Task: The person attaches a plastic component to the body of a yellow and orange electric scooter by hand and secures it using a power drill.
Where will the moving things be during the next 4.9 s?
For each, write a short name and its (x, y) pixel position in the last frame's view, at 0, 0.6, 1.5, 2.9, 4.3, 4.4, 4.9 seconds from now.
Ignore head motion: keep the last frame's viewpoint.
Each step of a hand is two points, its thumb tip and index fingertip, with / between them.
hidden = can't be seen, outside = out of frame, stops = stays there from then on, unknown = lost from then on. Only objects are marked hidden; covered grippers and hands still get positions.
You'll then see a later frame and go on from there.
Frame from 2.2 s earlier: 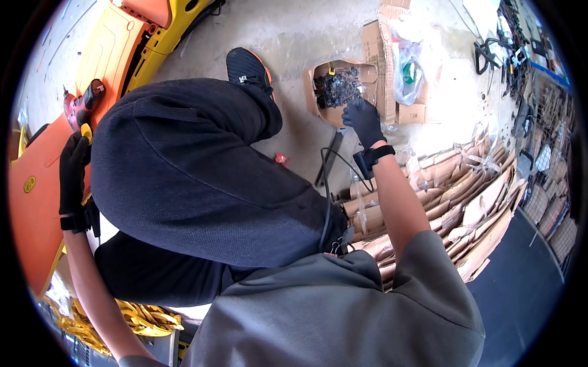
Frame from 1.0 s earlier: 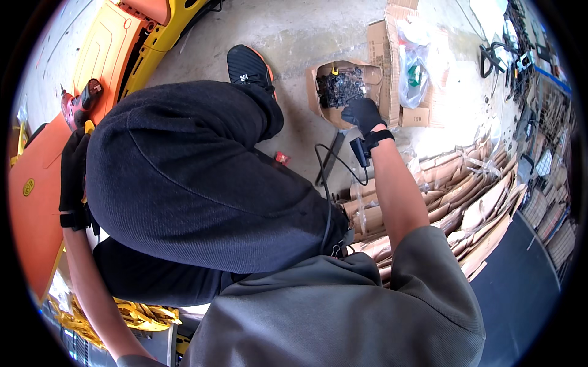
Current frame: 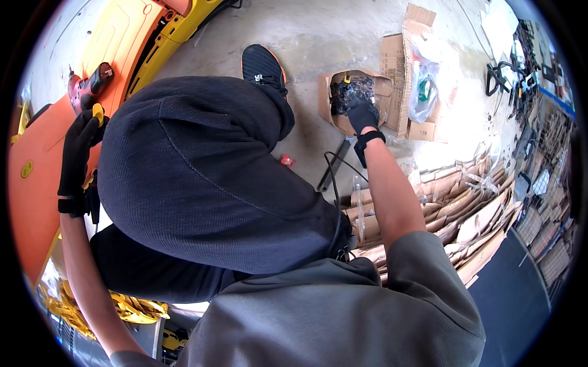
small yellow plastic hook: (97, 114) (98, 111) (95, 117) (77, 105) hidden hidden hidden
left hand: (95, 118)/(102, 112) (94, 116)/(101, 111) (92, 123)/(99, 116) (76, 112)/(83, 103) unknown
right hand: (350, 105)/(350, 105) (357, 88)/(347, 80) (365, 96)/(362, 95) (348, 98)/(349, 91) unknown

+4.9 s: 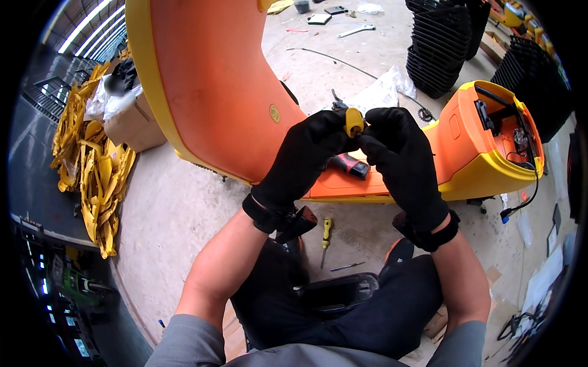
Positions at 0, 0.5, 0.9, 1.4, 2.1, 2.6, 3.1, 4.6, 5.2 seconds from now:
small yellow plastic hook: (354, 121) (334, 125) (338, 120) (333, 114) (341, 116) (347, 115) (347, 115) (351, 115) (357, 108)
left hand: (346, 137)/(352, 121) (330, 133)/(338, 123) (332, 133)/(331, 130) (329, 129)/(328, 118) (341, 130)/(337, 117) (346, 127)/(346, 113) (347, 125)/(343, 115) (348, 131)/(349, 114) (360, 127)/(358, 116)
right hand: (364, 140)/(370, 125) (363, 138)/(359, 126) (355, 137)/(357, 130) (350, 125)/(348, 117) (355, 121)/(359, 112) (357, 119)/(358, 114) (358, 123)/(361, 115) (362, 120)/(362, 117) (368, 130)/(368, 116)

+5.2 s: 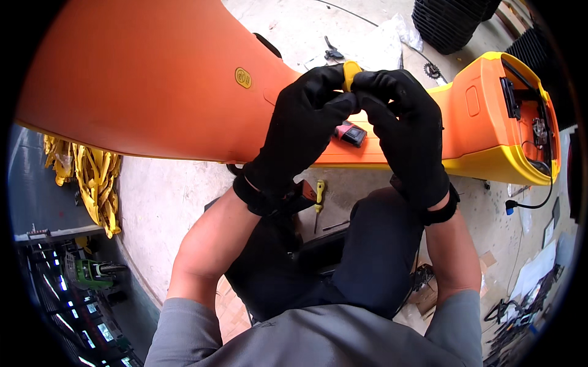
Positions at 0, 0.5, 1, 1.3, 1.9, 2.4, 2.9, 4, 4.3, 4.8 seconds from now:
small yellow plastic hook: (351, 74) (353, 93) (357, 109) (354, 107) (365, 111) (368, 114) (324, 82) (280, 69) (296, 87) (289, 94)
left hand: (354, 101)/(353, 83) (354, 116)/(355, 95) (355, 137)/(352, 111) (350, 135)/(347, 107) (355, 139)/(359, 111) (356, 144)/(360, 115) (315, 103)/(317, 84) (263, 100)/(279, 80) (282, 102)/(295, 83) (281, 108)/(293, 96)
right hand: (365, 106)/(366, 87) (365, 121)/(371, 109) (362, 141)/(375, 127) (358, 140)/(369, 126) (371, 129)/(374, 117) (371, 127)/(376, 107) (376, 96)/(376, 90) (330, 105)/(341, 104) (519, 204)/(510, 202) (401, 290)/(399, 291)

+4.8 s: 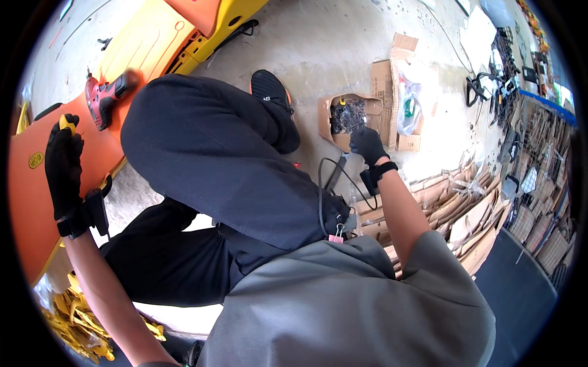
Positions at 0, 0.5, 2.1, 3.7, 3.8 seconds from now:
small yellow plastic hook: (67, 124) (73, 121) (82, 108) hidden hidden
red cordless drill: (106, 95) (106, 95) (106, 95) (100, 97) (83, 112)
left hand: (71, 138)/(71, 120) (69, 125)/(73, 109) (73, 112)/(82, 97) (54, 122)/(64, 111) (57, 119)/(65, 110)
right hand: (349, 137)/(350, 140) (359, 131)/(358, 134) (328, 89)/(324, 81) (124, 90)/(120, 73) (111, 96)/(102, 79)

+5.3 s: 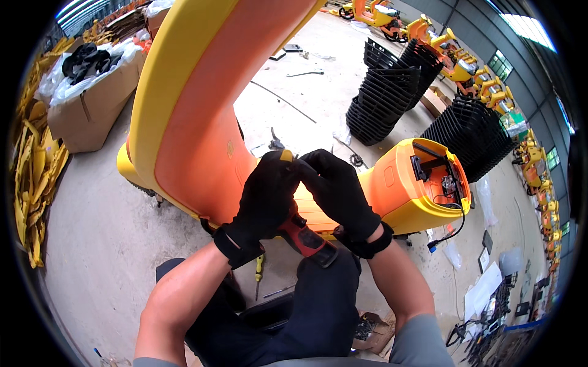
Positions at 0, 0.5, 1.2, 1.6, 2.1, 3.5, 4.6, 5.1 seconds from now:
small yellow plastic hook: (287, 156) (291, 172) (292, 157) (305, 171) (303, 182) (310, 181) (292, 169) (282, 144)
red cordless drill: (301, 235) (301, 252) (296, 235) (308, 249) (312, 260) (310, 261) (315, 246) (318, 225)
metal screw: hidden hidden hidden hidden hidden (323, 189) (296, 178) hidden
left hand: (296, 175)/(294, 168) (296, 190)/(297, 186) (290, 173)/(293, 168) (302, 187)/(303, 178) (307, 202)/(307, 192) (314, 202)/(309, 203) (298, 189)/(297, 175) (287, 163)/(289, 149)
right hand: (298, 167)/(302, 170) (296, 183)/(295, 181) (393, 264)/(392, 268) (373, 326)/(373, 329) (383, 268)/(384, 266) (338, 187)/(332, 175) (299, 250)/(307, 225) (307, 218)/(284, 241)

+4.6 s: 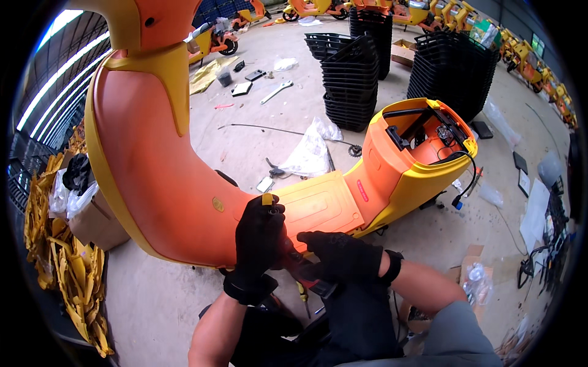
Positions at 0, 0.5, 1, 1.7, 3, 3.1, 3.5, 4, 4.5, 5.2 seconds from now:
small yellow plastic hook: (267, 200) (243, 185) (242, 183) (237, 179) (249, 187) (251, 187) (253, 188) (252, 194) (252, 194) (209, 139)
red cordless drill: (299, 263) (288, 246) (296, 231) (302, 224) (325, 225) (325, 224) (325, 226) (323, 229) (321, 226) (305, 182)
metal screw: (274, 206) hidden hidden hidden (255, 197) (257, 197) (260, 198) hidden hidden hidden
left hand: (279, 215)/(275, 203) (253, 200)/(253, 186) (254, 199)/(255, 188) (252, 193)/(252, 185) (249, 202)/(241, 177) (249, 203)/(244, 177) (250, 204)/(246, 181) (245, 207)/(248, 186) (242, 203)/(247, 186) (192, 157)/(208, 145)
right hand: (302, 267)/(305, 241) (296, 237)/(287, 263) (300, 240)/(288, 246) (304, 240)/(301, 238) (321, 257)/(313, 237) (320, 257)/(314, 236) (319, 256)/(314, 237) (318, 258)/(316, 233) (316, 257)/(312, 234) (301, 212)/(289, 196)

